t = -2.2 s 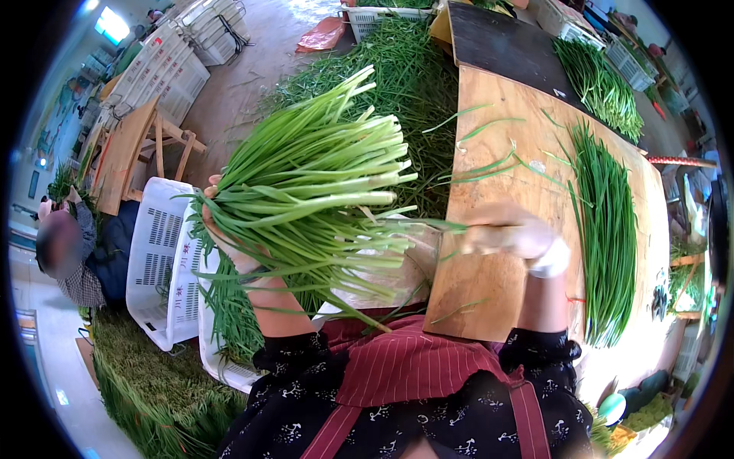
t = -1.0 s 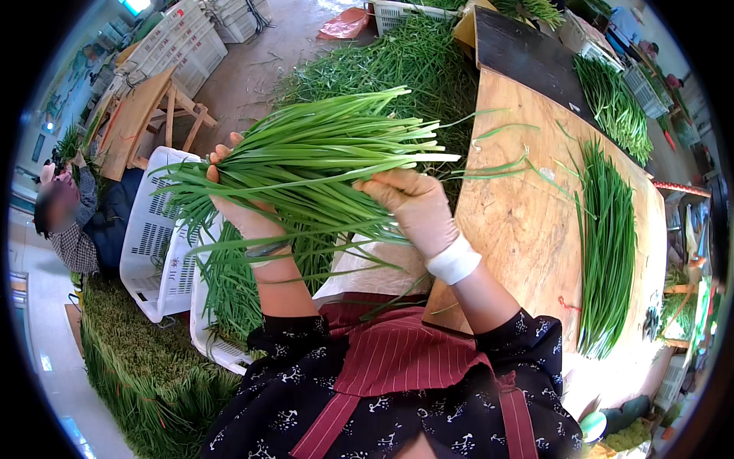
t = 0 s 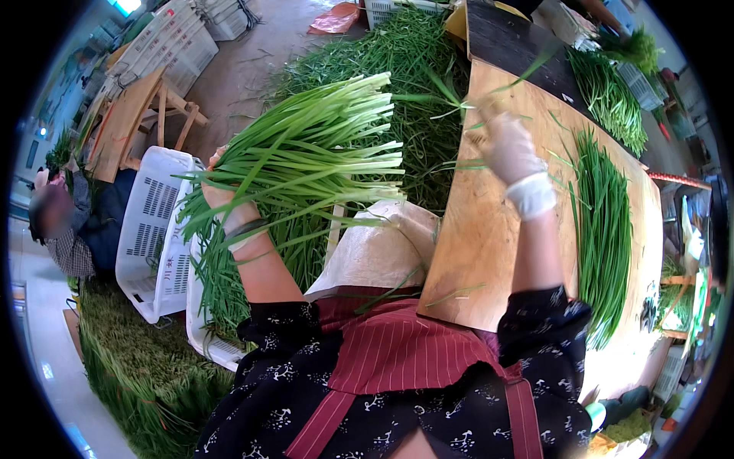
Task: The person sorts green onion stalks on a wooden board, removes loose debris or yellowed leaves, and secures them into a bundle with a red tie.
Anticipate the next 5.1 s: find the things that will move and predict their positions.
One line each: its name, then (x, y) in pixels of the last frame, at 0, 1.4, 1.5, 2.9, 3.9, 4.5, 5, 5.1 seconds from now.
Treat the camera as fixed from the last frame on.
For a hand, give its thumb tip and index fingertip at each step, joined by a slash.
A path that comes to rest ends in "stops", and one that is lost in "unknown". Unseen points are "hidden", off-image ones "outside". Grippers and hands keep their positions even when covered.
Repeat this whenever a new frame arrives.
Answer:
bunch of green onion stalks: (300, 149) (299, 140) (299, 140) (311, 156) (283, 189) (285, 178) (276, 181) (277, 181)
left hand: (212, 166)/(214, 163) (210, 171)/(212, 160) (212, 170)/(214, 159) (212, 160)/(230, 147) (168, 195)/(178, 190) (171, 194)/(173, 183) (164, 202)/(166, 189) (164, 203)/(166, 188)
right hand: (469, 131)/(469, 109) (473, 214)/(478, 209) (468, 249)/(468, 245) (400, 152)/(386, 137) (390, 191)/(388, 177) (391, 180)/(382, 174) (371, 182)/(364, 170) (388, 178)/(381, 163)

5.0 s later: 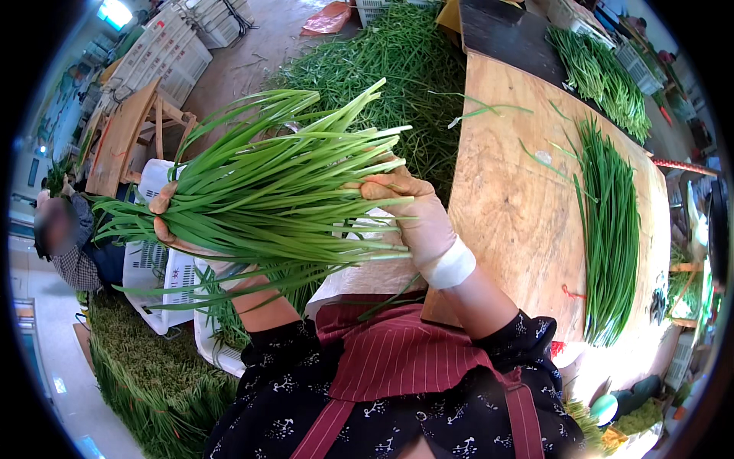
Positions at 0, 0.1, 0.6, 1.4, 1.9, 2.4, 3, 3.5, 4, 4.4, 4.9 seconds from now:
bunch of green onion stalks: (270, 193) (270, 193) (259, 196) (263, 199) (269, 192) (273, 197) (256, 190) (250, 192) (262, 200) (258, 213) (251, 220)
left hand: (159, 222)/(159, 210) (159, 224)/(159, 209) (154, 234)/(155, 225) (157, 234)/(159, 220) (167, 225)/(167, 211) (174, 225)/(173, 201) (158, 223)/(160, 214) (151, 231)/(154, 222) (162, 225)/(160, 218) (160, 233)/(164, 235) (147, 245)/(152, 247)
right hand: (366, 190)/(358, 178) (382, 185)/(375, 170) (461, 132)/(460, 107) (361, 191)/(347, 170) (471, 140)/(456, 123) (362, 190)/(360, 157) (408, 246)/(393, 247) (328, 233)/(318, 210) (379, 228)/(366, 232) (534, 117)/(527, 113) (329, 195)/(329, 185)

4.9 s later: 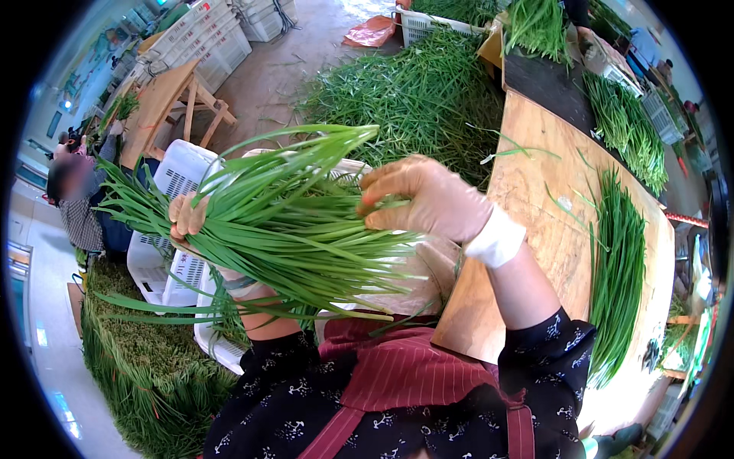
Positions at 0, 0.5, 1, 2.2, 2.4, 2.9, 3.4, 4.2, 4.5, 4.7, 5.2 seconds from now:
bunch of green onion stalks: (281, 224) (286, 225) (301, 164) (390, 99) (385, 104) (354, 96) (348, 97) (492, 83) (495, 219) (489, 224) (482, 233)
left hand: (170, 229)/(174, 232) (170, 225)/(175, 225) (179, 159)/(185, 146) (281, 57)/(294, 49) (274, 60)/(287, 50) (245, 74)/(255, 65) (240, 78)/(250, 68) outside (448, 161)/(454, 164) (442, 167)/(447, 170) (441, 179)/(444, 179)
right hand: (373, 215)/(371, 204) (507, 166)/(508, 157) (485, 154)/(483, 139) (446, 228)/(439, 219) (463, 222)/(454, 210) (507, 223)/(507, 210) (434, 233)/(431, 222) (606, 262)/(606, 252) (612, 296)/(613, 286) (598, 233)/(596, 224) (535, 150)/(531, 147)

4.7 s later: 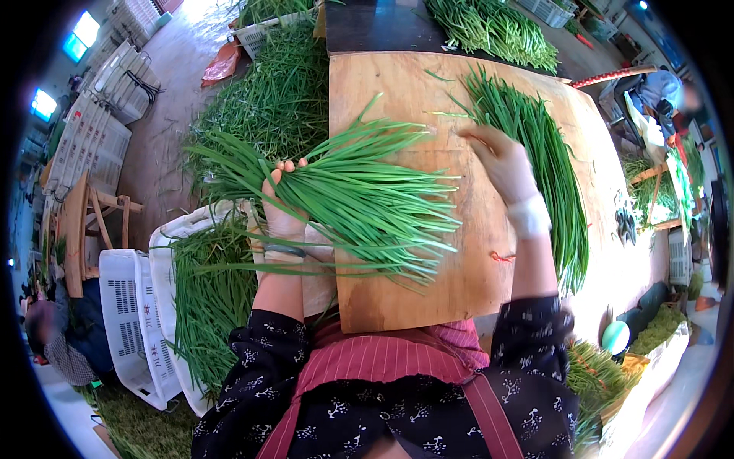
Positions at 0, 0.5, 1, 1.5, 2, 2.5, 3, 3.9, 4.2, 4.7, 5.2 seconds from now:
bunch of green onion stalks: (350, 195) (345, 208) (345, 206) (347, 212) (385, 173) (415, 174) (377, 176) (386, 200) (454, 82) (518, 152) (365, 164)
left hand: (275, 170)/(282, 169) (277, 181)/(283, 179) (278, 186)/(282, 182) (278, 182)/(285, 176) (363, 108)/(377, 98) (287, 204)/(289, 199) (365, 212)/(365, 208) (419, 223)/(422, 220) (462, 207)/(435, 141) (459, 216)/(416, 132) (405, 182)/(421, 175)
right hand: (472, 143)/(466, 134) (381, 96)/(378, 95) (392, 37)/(391, 36) (378, 159)/(385, 147) (422, 255)/(454, 194) (458, 223)/(489, 196) (365, 230)/(410, 179) (401, 246)/(400, 216) (430, 197)/(444, 152) (424, 188)/(433, 154) (407, 213)/(419, 178)

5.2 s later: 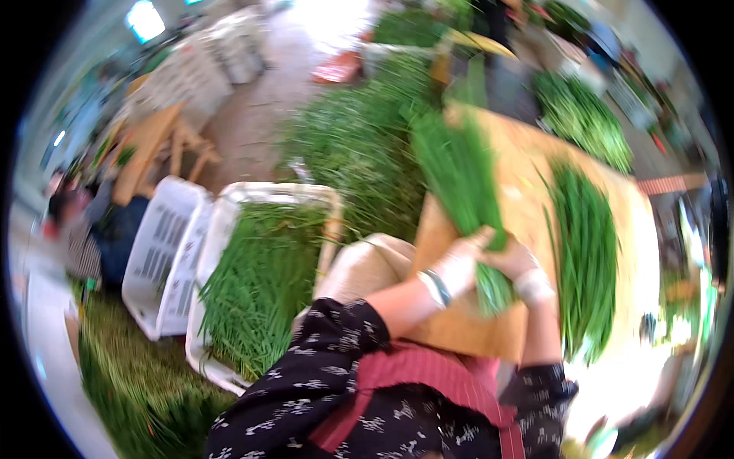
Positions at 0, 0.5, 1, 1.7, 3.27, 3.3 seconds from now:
bunch of green onion stalks: (468, 201) (519, 238) (647, 270) (621, 285) (618, 294) (618, 294)
left hand: (494, 227)/(505, 227) (517, 240)/(529, 246) (645, 284)/(636, 288) (619, 331)/(634, 310) (590, 317)/(610, 295) (573, 303)/(592, 282)
right hand: (485, 253)/(500, 230) (499, 303)/(540, 256) (607, 337)/(640, 305) (582, 345)/(615, 322) (631, 355)/(625, 342) (632, 354)/(628, 343)

